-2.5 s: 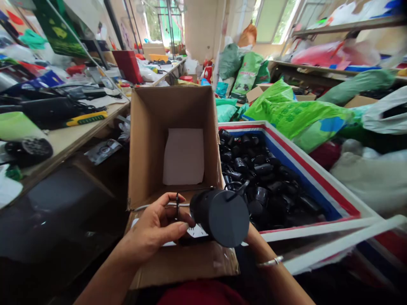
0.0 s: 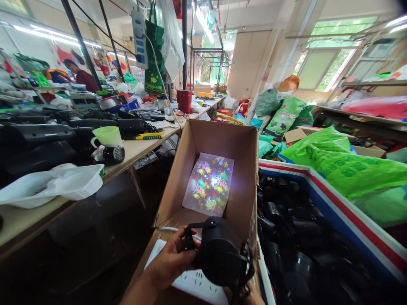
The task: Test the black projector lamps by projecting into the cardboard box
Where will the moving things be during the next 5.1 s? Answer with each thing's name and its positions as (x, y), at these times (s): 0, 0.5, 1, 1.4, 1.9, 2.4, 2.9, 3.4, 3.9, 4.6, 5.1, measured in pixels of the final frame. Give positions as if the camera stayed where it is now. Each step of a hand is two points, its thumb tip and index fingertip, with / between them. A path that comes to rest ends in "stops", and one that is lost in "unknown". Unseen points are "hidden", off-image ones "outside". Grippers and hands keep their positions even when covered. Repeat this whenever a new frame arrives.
black projector lamp: (218, 252) (223, 248) (241, 267) (226, 263) (232, 255) (254, 301) outside outside outside outside outside
left hand: (195, 254)/(194, 234) (209, 263)/(207, 246) (217, 286)/(227, 265) (230, 301)/(231, 278) (222, 274)/(240, 269) outside outside outside outside outside outside

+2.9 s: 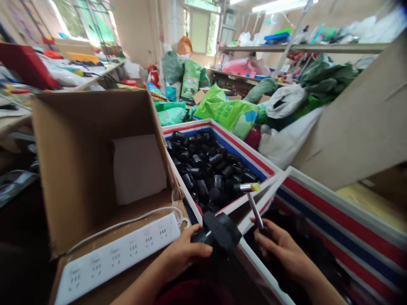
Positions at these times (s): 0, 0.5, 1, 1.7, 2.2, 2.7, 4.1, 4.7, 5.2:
black projector lamp: (218, 235) (243, 243) (239, 243) (225, 225) (224, 223) hidden (204, 212) (208, 214) (209, 221)
small mallet with yellow tip: (256, 212) (291, 249) (355, 255) (279, 250) (269, 245) (260, 232) hidden hidden hidden
left hand: (209, 250)/(209, 230) (241, 256)/(237, 242) (240, 255)/(237, 242) (214, 220)/(230, 239) (211, 216)/(231, 237) unknown
right hand: (258, 234)/(251, 222) (295, 266)/(287, 245) (322, 262)/(316, 238) (284, 260)/(279, 249) (271, 253)/(267, 244) (253, 232)/(252, 217) (221, 229)/(226, 196) (230, 228)/(226, 195) (231, 213)/(216, 199)

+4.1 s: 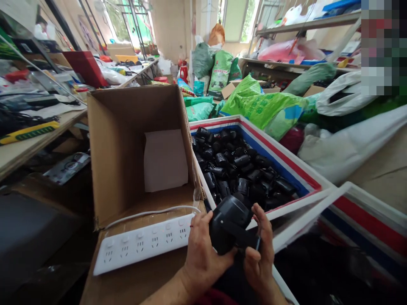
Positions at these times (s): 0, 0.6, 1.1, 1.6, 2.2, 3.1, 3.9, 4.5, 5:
black projector lamp: (230, 225) (234, 227) (234, 235) (232, 234) (218, 236) (216, 248) (231, 250) (267, 266) (264, 266)
small mallet with yellow tip: hidden hidden hidden hidden hidden hidden (253, 200) outside (312, 296)
left hand: (235, 244)/(214, 213) (227, 246)/(216, 215) (229, 259)/(219, 222) (233, 247)/(224, 223) (211, 246)/(213, 225) (205, 263)/(207, 236) (226, 267)/(221, 237) (265, 279)/(256, 252) (261, 283)/(254, 253)
right hand: (250, 252)/(259, 211) (263, 254)/(258, 210) (264, 235)/(243, 210) (261, 231)/(246, 216) (253, 241)/(239, 216) (231, 207)/(222, 210) (257, 221)/(256, 207) outside outside/(311, 281)

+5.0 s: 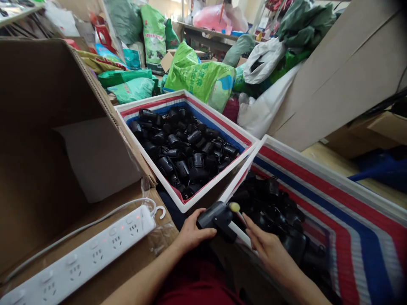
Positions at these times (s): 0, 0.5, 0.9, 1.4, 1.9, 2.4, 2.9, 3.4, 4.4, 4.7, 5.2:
black projector lamp: (215, 219) (214, 218) (214, 219) (213, 219) (215, 221) (212, 220) (212, 221) (208, 212) (209, 215) (206, 211) (174, 218)
small mallet with yellow tip: (244, 223) (244, 219) (249, 216) (242, 221) (245, 215) (240, 224) (240, 218) (243, 218) (243, 207) (240, 203) (182, 184)
left hand: (213, 232)/(208, 212) (212, 233)/(207, 213) (212, 233)/(206, 213) (212, 233)/(206, 214) (211, 241)/(208, 212) (210, 238)/(206, 210) (210, 242)/(207, 212) (207, 222)/(202, 210) (207, 228)/(203, 212) (205, 226)/(199, 210) (169, 238)/(168, 212)
right hand: (251, 230)/(243, 213) (249, 226)/(241, 212) (252, 225)/(246, 209) (248, 228)/(241, 214) (248, 223)/(241, 209) (245, 230)/(237, 216) (242, 226)/(238, 214) (247, 224)/(242, 212) (243, 215)/(238, 201) (241, 208)/(237, 197) (179, 185)/(179, 183)

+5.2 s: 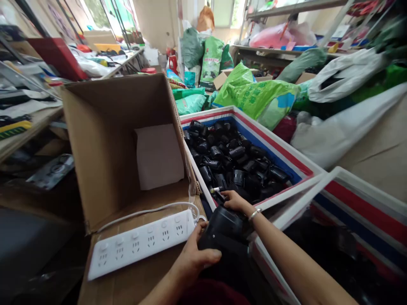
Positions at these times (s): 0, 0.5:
left hand: (219, 255)/(214, 226) (223, 254)/(209, 219)
right hand: (219, 199)/(219, 196) (261, 200)/(247, 191)

